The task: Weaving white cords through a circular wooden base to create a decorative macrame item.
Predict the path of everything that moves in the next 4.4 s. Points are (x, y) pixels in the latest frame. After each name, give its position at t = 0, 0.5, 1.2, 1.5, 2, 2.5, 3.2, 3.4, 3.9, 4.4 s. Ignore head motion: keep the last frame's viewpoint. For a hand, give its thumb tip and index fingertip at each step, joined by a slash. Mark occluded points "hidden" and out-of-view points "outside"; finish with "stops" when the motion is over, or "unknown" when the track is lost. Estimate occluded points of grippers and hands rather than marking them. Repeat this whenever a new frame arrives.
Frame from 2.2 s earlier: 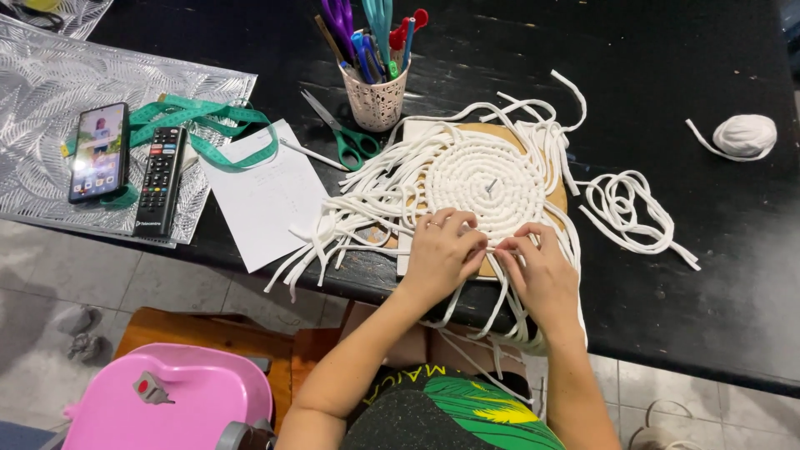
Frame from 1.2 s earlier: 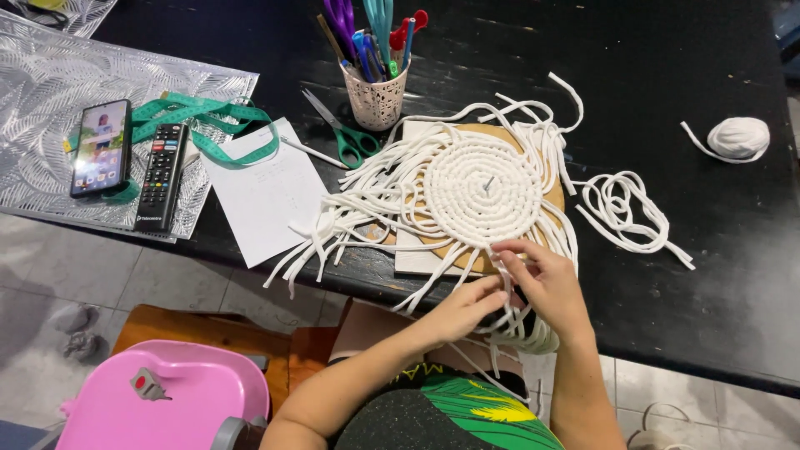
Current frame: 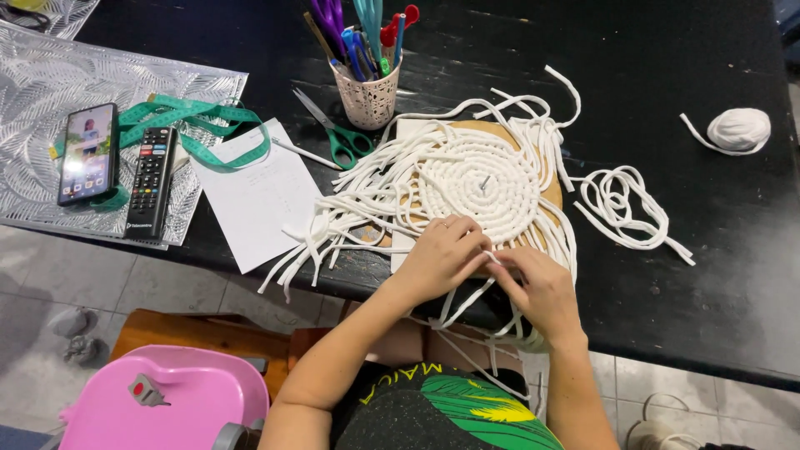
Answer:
white macrame cord: (490, 256) (492, 258) (464, 296) (484, 280) (484, 282) (482, 282) (501, 252) (497, 252) (495, 256) (493, 266)
left hand: (487, 255)/(484, 246) (488, 263)/(484, 255) (446, 336)/(419, 332) (494, 268)/(491, 245) (481, 249)/(478, 252) (467, 266)/(463, 273) (502, 244)/(503, 238) (494, 256)/(496, 242) (495, 258)/(488, 251) (492, 280)/(479, 278)
right hand: (492, 259)/(492, 258) (497, 258)/(498, 260) (499, 257)/(493, 260) (495, 252)/(496, 257) (494, 268)/(499, 250) (491, 250)/(497, 248) (494, 256)/(524, 237) (498, 255)/(505, 246) (499, 256)/(500, 256) (502, 251)/(501, 256)

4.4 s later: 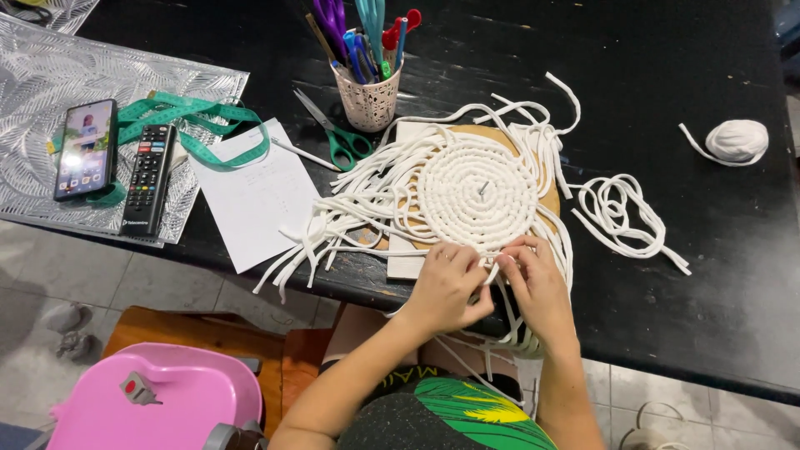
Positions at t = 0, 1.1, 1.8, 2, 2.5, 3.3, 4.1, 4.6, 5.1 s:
white macrame cord: (491, 273) (485, 283) (481, 289) (480, 292) (478, 294) (485, 293) (487, 291) (471, 269) (461, 273)
left hand: (489, 286)/(477, 284) (477, 262)/(470, 263) (480, 260)/(475, 250) (477, 257)/(473, 250) (477, 260)/(476, 250) (479, 267)/(468, 265) (490, 256)/(486, 249) (487, 296)/(476, 289) (500, 319)/(500, 294)

